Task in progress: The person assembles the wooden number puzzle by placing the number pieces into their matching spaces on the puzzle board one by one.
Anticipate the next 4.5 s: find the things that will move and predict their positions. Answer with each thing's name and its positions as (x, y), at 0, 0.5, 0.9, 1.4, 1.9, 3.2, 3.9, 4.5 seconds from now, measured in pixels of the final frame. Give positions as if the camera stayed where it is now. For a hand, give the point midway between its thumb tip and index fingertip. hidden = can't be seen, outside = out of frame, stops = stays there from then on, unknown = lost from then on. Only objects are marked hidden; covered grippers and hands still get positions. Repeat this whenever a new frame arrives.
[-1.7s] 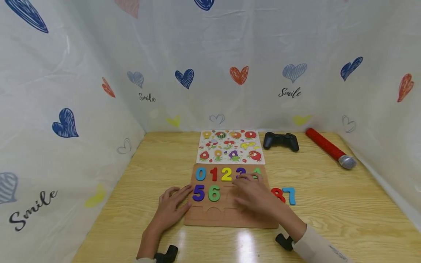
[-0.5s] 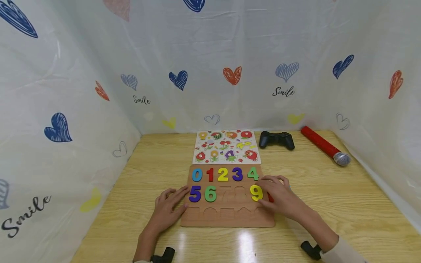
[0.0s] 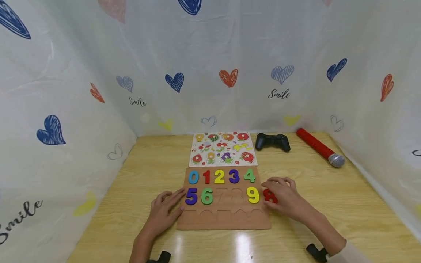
blue number 7 piece: (282, 194) (282, 194) (282, 194) (283, 194) (282, 195) (265, 193) (256, 192) (248, 193)
right hand: (262, 197) (273, 198) (280, 197) (281, 198) (279, 200) (262, 197) (252, 197) (245, 196)

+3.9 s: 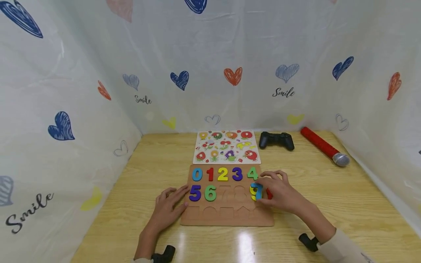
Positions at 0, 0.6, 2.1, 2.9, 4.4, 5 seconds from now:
blue number 7 piece: (259, 190) (251, 190) (235, 190) (226, 190) stops
right hand: (255, 195) (248, 194) (231, 194) (222, 194) (238, 194) (254, 195)

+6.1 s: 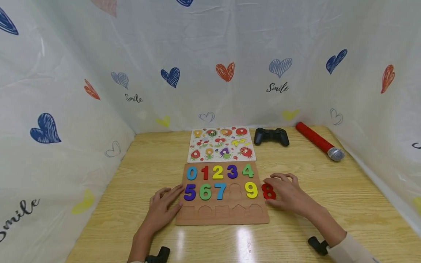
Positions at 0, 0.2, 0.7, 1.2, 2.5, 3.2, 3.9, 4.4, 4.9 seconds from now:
red number 8 piece: (268, 191) (269, 192) (269, 190) (269, 190) (256, 188) (250, 189) (243, 190) (239, 191) (237, 189)
right hand: (265, 195) (266, 194) (267, 194) (267, 194) (255, 192) (248, 192) (242, 193) (238, 194) (235, 193)

